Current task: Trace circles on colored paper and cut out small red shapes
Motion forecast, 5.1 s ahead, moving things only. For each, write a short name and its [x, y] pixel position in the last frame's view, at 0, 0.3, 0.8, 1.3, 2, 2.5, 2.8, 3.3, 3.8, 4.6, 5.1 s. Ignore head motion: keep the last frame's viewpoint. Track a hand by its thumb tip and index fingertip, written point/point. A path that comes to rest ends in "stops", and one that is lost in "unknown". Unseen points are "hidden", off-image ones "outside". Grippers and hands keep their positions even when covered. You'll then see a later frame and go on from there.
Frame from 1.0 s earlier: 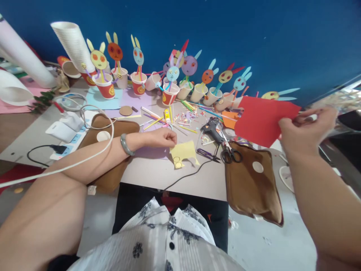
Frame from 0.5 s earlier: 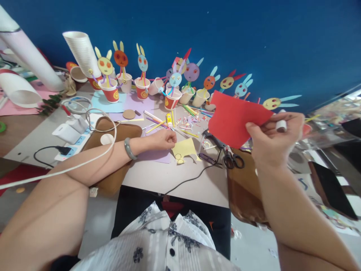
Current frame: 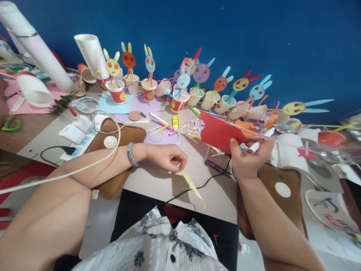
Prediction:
red paper sheet: [220, 132] [217, 136] [219, 135] [215, 144] [199, 143] [192, 160] [191, 166] [192, 176] [190, 176] [187, 181] [190, 183]
white marker pen: [261, 142] [257, 143] [267, 146] [255, 153] [233, 163] [233, 157] [226, 145] [215, 151] [213, 151] [216, 149] [209, 153]
yellow paper scrap: [191, 185] [196, 172] [186, 132] [186, 119] stops
left hand: [176, 170]/[178, 172] [182, 164]/[181, 162] [176, 134]/[176, 131] [189, 135]/[186, 137] [184, 142]/[174, 149] [183, 142]/[176, 143] [187, 149]/[182, 149] [183, 163]/[177, 160] [182, 154]/[178, 155] [180, 156]/[183, 157] [185, 162]/[185, 161]
right hand: [230, 139]/[246, 140] [227, 141]/[240, 142] [229, 143]/[245, 146] [218, 152]/[226, 157] [210, 159]/[211, 164] [207, 173]/[213, 164] [205, 153]/[210, 148] [202, 159]/[205, 160] [200, 161]/[203, 162] [200, 159]/[204, 159] [195, 165]/[199, 163]

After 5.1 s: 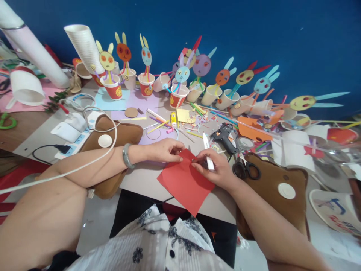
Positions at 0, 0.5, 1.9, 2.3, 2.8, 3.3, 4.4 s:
red paper sheet: [187, 183] [186, 191] [198, 188] [199, 188] [202, 186] [201, 185] [199, 178]
white marker pen: [208, 151] [208, 151] [207, 148] [207, 148] [206, 147] [204, 147] [259, 131]
left hand: [183, 161]/[183, 160] [181, 168]/[176, 166] [178, 181]/[174, 181] [176, 184]/[173, 184] [170, 194]/[176, 191] [179, 169]/[181, 171] [176, 164]/[170, 164]
right hand: [193, 164]/[197, 162] [191, 165]/[197, 160] [195, 159]/[196, 155] [194, 159]/[196, 154] [193, 157]/[195, 153] [191, 158]/[191, 153] [235, 139]/[237, 134]

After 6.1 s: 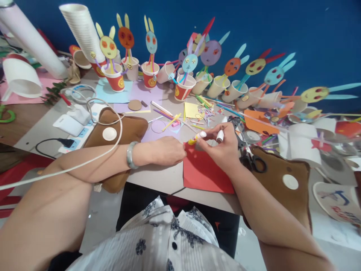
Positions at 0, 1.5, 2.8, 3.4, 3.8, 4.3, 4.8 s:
white marker pen: [222, 131] [215, 132] [207, 137] [207, 137] [207, 137] [207, 136] [226, 133]
left hand: [181, 155]/[177, 155] [199, 140]/[197, 135] [199, 141]/[196, 139] [199, 141]/[195, 139] [200, 141]/[195, 140] [198, 141]/[196, 139] [196, 141]/[194, 139]
right hand: [196, 138]/[212, 133] [191, 140]/[206, 134] [193, 148]/[199, 142] [192, 148]/[198, 142] [193, 147]/[197, 142] [198, 147]/[199, 142] [225, 129]/[212, 122]

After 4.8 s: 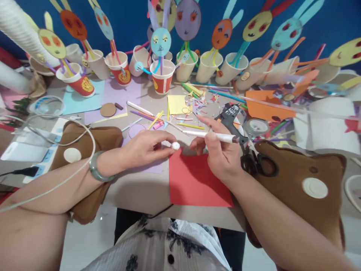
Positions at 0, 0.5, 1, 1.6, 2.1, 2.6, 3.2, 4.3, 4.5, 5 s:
white marker pen: [211, 136] [211, 136] [213, 136] [209, 137] [208, 138] [202, 160] [183, 171] [191, 166] [193, 163] [198, 154]
right hand: [207, 133]/[193, 123] [197, 135]/[197, 137] [198, 133]/[198, 137] [195, 135]/[194, 139] [193, 138]/[195, 142] [186, 161]/[191, 162] [179, 167]/[177, 171] [180, 164]/[183, 168] [180, 161]/[183, 164] [184, 154]/[189, 156]

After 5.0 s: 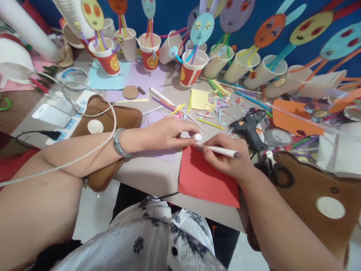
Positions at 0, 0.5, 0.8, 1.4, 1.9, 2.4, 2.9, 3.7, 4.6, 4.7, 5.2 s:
white marker pen: [218, 150] [214, 150] [215, 150] [228, 121] [198, 113] [195, 114] [202, 126] [215, 146] stops
yellow glue stick: [197, 139] [197, 139] [197, 138] [196, 140] [195, 138] [195, 139] [195, 139] [192, 121] [200, 141] stops
left hand: [199, 143]/[198, 140] [199, 143]/[198, 139] [200, 143]/[197, 140] [200, 144]/[195, 140] [197, 141]/[194, 139] [198, 140]/[192, 141] [197, 141]/[193, 140] [196, 117]/[190, 112] [205, 142]/[200, 137] stops
right hand: [203, 147]/[206, 151] [202, 147]/[205, 151] [204, 149]/[207, 154] [210, 121]/[213, 135] [184, 120]/[197, 130] [182, 126]/[187, 129] unknown

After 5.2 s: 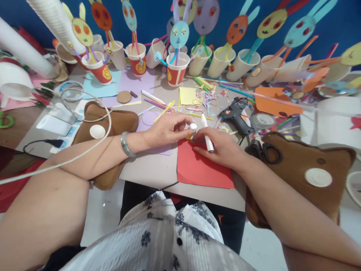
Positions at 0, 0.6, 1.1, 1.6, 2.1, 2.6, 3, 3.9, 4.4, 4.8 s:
white marker pen: [207, 133] [208, 134] [210, 133] [263, 157] [199, 158] [196, 154] [199, 155] [221, 130] [206, 111] [200, 111]
right hand: [196, 146]/[195, 141] [202, 144]/[196, 140] [200, 141]/[199, 137] [238, 153]/[228, 144] [194, 155]/[197, 160] [193, 152]/[193, 156] [195, 151]/[196, 158] [210, 127]/[213, 131] [195, 115]/[200, 123] [190, 116]/[195, 121]

